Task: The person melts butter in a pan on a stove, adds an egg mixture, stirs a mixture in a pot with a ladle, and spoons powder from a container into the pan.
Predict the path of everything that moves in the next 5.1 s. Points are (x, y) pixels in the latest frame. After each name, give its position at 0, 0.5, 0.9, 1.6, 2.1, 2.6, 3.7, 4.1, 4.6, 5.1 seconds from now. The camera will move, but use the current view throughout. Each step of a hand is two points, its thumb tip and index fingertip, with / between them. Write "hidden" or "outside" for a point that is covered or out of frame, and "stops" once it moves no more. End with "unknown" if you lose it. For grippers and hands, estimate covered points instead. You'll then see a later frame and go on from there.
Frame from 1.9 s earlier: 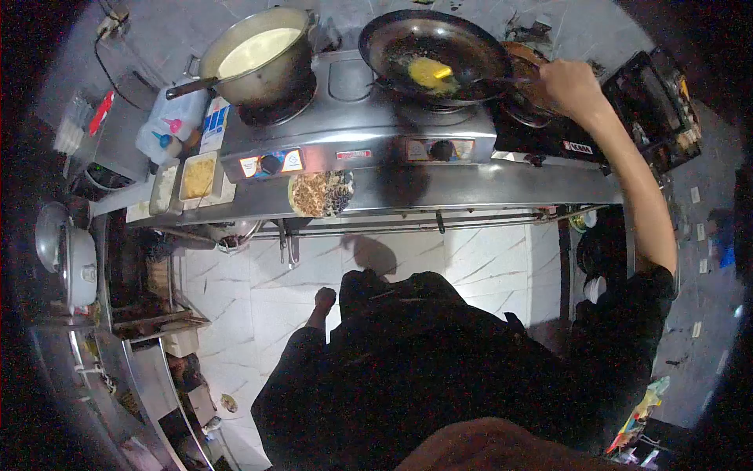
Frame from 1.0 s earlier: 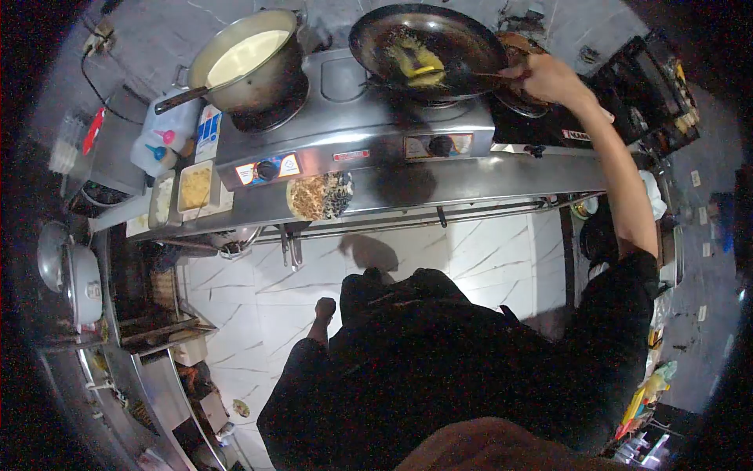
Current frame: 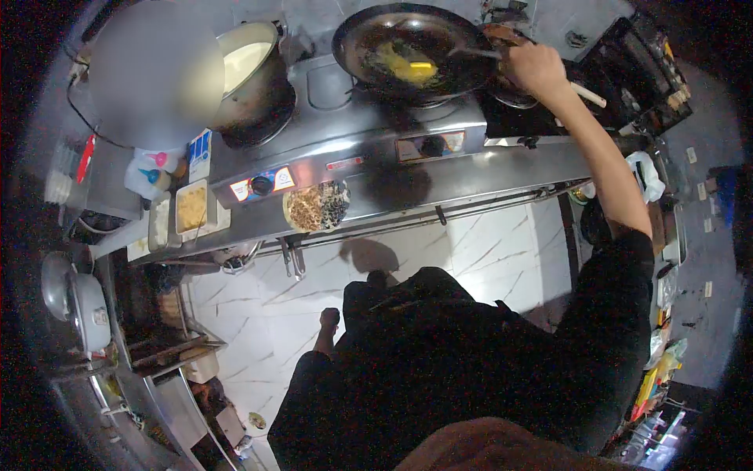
long metal spatula: (480, 53) (481, 71) (421, 38) (457, 58) (484, 60) (481, 63) (474, 60) (468, 70) (469, 75) (454, 71)
yellow piece of butter: (420, 65) (418, 70) (360, 33) (429, 61) (413, 63) (425, 73) (413, 68) (386, 83) (418, 68) (378, 50)
left hand: (339, 315)/(339, 317) (337, 305)/(337, 305) (336, 316)/(335, 316) (335, 303)/(334, 305) (341, 305)/(339, 304) (345, 286)/(343, 286) (336, 302)/(334, 302) stops
right hand: (518, 60)/(521, 61) (526, 71)/(531, 66) (453, 63)/(458, 58) (490, 70)/(494, 61) (518, 67)/(518, 68) (508, 69)/(506, 67) (507, 69)/(516, 62) (521, 66)/(524, 61) (513, 77)/(509, 73) (500, 79)/(491, 71)

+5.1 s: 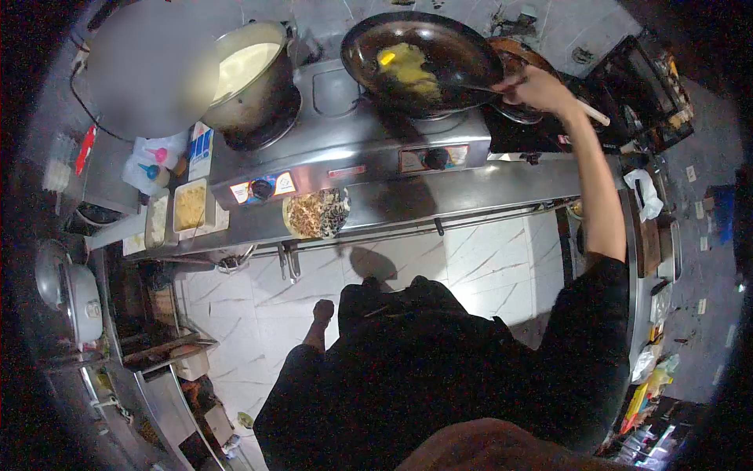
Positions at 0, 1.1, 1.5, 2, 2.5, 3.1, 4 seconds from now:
long metal spatula: (464, 86) (499, 84) (467, 86) (453, 87) (468, 95) stops
square white container of yellow mixture: (189, 206) (189, 206) (189, 206) (189, 206) (189, 206) (195, 217) (264, 227)
yellow piece of butter: (387, 59) (423, 74) (386, 62) (412, 84) stops
left hand: (332, 304)/(332, 305) (332, 308)/(332, 310) (333, 307)/(334, 309) (275, 301)/(268, 295) (186, 224)/(195, 227) (197, 231)/(199, 229) (258, 269)/(263, 253)
right hand: (509, 97)/(500, 87) (543, 92)/(550, 85) (510, 93)/(506, 84) (503, 93)/(497, 84) (523, 118)/(523, 107) (510, 127)/(513, 103) (275, 301)/(260, 291)

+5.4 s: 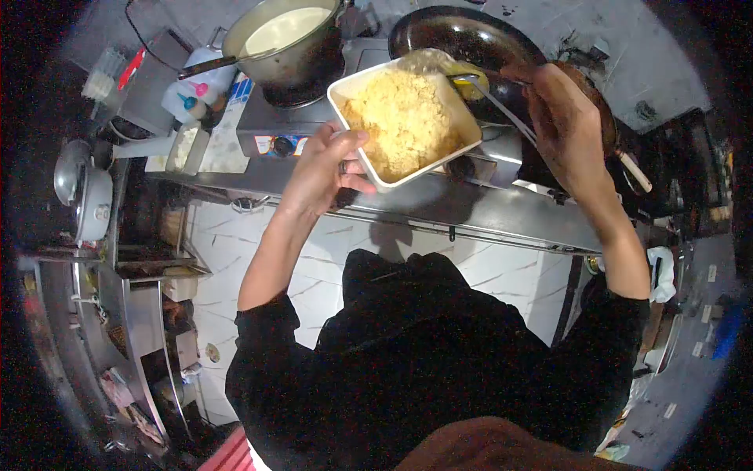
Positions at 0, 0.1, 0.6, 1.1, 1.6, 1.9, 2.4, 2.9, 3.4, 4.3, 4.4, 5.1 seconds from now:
square white container of yellow mixture: (405, 122) (409, 111) (430, 107) (436, 101) (399, 75) (378, 88) (384, 94) (392, 106) (404, 118) (370, 117) (357, 126) (328, 158)
metal spoon: (453, 66) (449, 97) (458, 126) (466, 106) (515, 37) (496, 62) (448, 56) (448, 108) (432, 141) (535, 45) (522, 51) (354, 101)
left hand: (364, 132)/(358, 126) (371, 121)/(361, 114) (391, 101)/(389, 110) (395, 99)/(394, 113) (357, 81)/(359, 86) (330, 100)/(337, 100) (338, 107)/(339, 103) (345, 119)/(346, 110) (367, 128)/(357, 123) (324, 146)/(323, 129) (312, 156)/(312, 140) (303, 188)/(295, 167)
right hand: (541, 94)/(520, 76) (542, 116)/(520, 95) (516, 122)/(494, 112) (509, 88)/(493, 98) (543, 38)/(538, 42) (515, 74)/(511, 61) (519, 63)/(501, 46) (512, 105)/(484, 94) (466, 123)/(452, 126) (558, 56)/(555, 47) (541, 70)/(536, 59) (434, 114)/(396, 96)

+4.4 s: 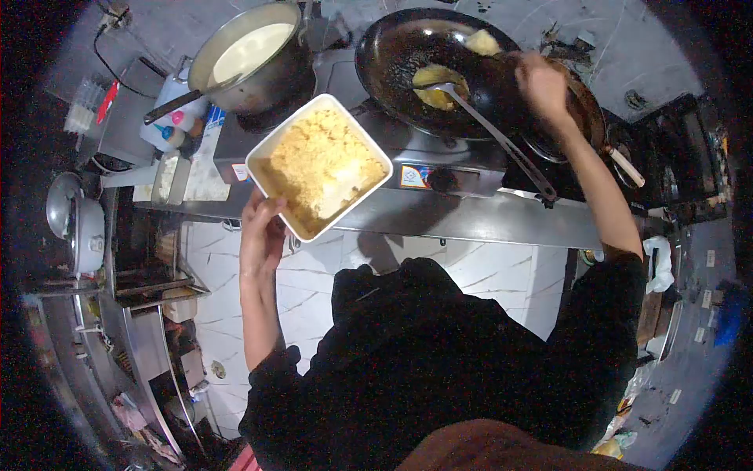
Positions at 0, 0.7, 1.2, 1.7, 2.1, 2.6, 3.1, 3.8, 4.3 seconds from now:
long metal spatula: (495, 133) (495, 133) (495, 133) (495, 133) (495, 133) (491, 120) (505, 119) (494, 107) (492, 85)
square white container of yellow mixture: (319, 167) (281, 210) (225, 249) (177, 266) (183, 254) (177, 212) (196, 177) (188, 182) (188, 182)
metal spoon: (500, 52) (319, 139) (246, 193) (198, 222) (181, 239) (179, 199) hidden hidden hidden
left hand: (280, 198)/(280, 178) (277, 229)/(268, 205) (240, 258)/(233, 239) (207, 273)/(199, 254) (206, 265)/(205, 249) (186, 211)/(191, 212) (211, 188)/(207, 184) (253, 273)/(252, 274) (291, 304)/(280, 298)
right hand: (522, 71)/(516, 60) (396, 151)/(351, 138) (320, 215)/(262, 198) (254, 233)/(222, 218) (231, 239)/(209, 215) (520, 162)/(533, 121) (534, 155)/(534, 144) (533, 155)/(539, 147) (530, 133)/(523, 112)

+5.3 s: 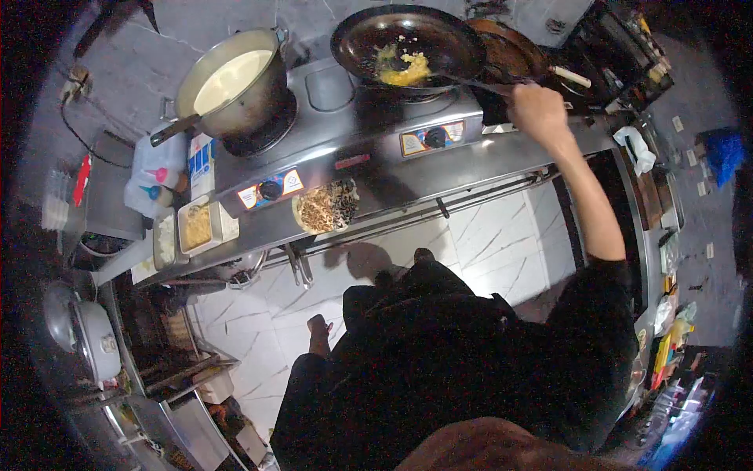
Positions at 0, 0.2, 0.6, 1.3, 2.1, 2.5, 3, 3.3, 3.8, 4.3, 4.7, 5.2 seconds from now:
long metal spatula: (471, 82) (443, 76) (436, 65) (459, 74) (457, 71) (455, 77) (461, 79) (461, 79) (461, 79) (461, 79) hidden hidden
black-handled ladle: (193, 120) (193, 120) (193, 120) (193, 120) (193, 120) (193, 120) (193, 120) (210, 92) (222, 44) (249, 66) (237, 65) (233, 49)
left hand: (328, 322)/(324, 326) (335, 317)/(327, 322) (333, 317)/(325, 320) (337, 324)/(330, 322) (343, 325)/(327, 315) (335, 318)/(324, 316) (292, 318)/(284, 315) (272, 330)/(262, 324) (270, 319)/(261, 314) (277, 322)/(268, 318) (281, 329)/(271, 325) (284, 332)/(274, 328)
right hand: (517, 105)/(524, 101) (483, 94)/(489, 92) (468, 80)/(473, 76) (508, 75)/(524, 66) (498, 83)/(513, 81) (484, 98)/(494, 86) (136, 179)/(118, 165) (175, 124)/(179, 116) (208, 23)/(209, 10) (218, 52)/(218, 50) (211, 60)/(204, 61) (211, 51)/(210, 45)

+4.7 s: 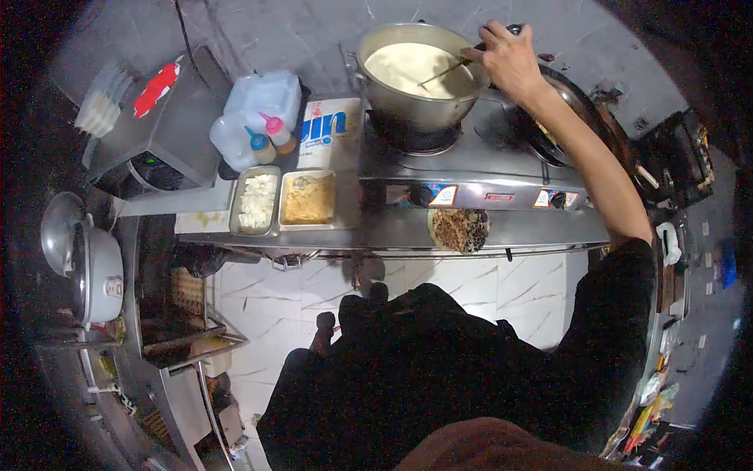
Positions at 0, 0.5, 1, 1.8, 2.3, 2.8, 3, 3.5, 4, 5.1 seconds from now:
black-handled ladle: (459, 65) (442, 42) (463, 69) (441, 50) (468, 52) (477, 84) (442, 67) (443, 43) (464, 66) (463, 55)
right hand: (485, 58)/(468, 49) (458, 39)/(455, 31) (488, 63)/(480, 52) (461, 40)/(463, 35) (490, 51)/(495, 40) (511, 72)/(516, 66) (471, 58)/(474, 56) (452, 30)/(457, 27) (487, 68)/(492, 64) (485, 48)/(494, 42)

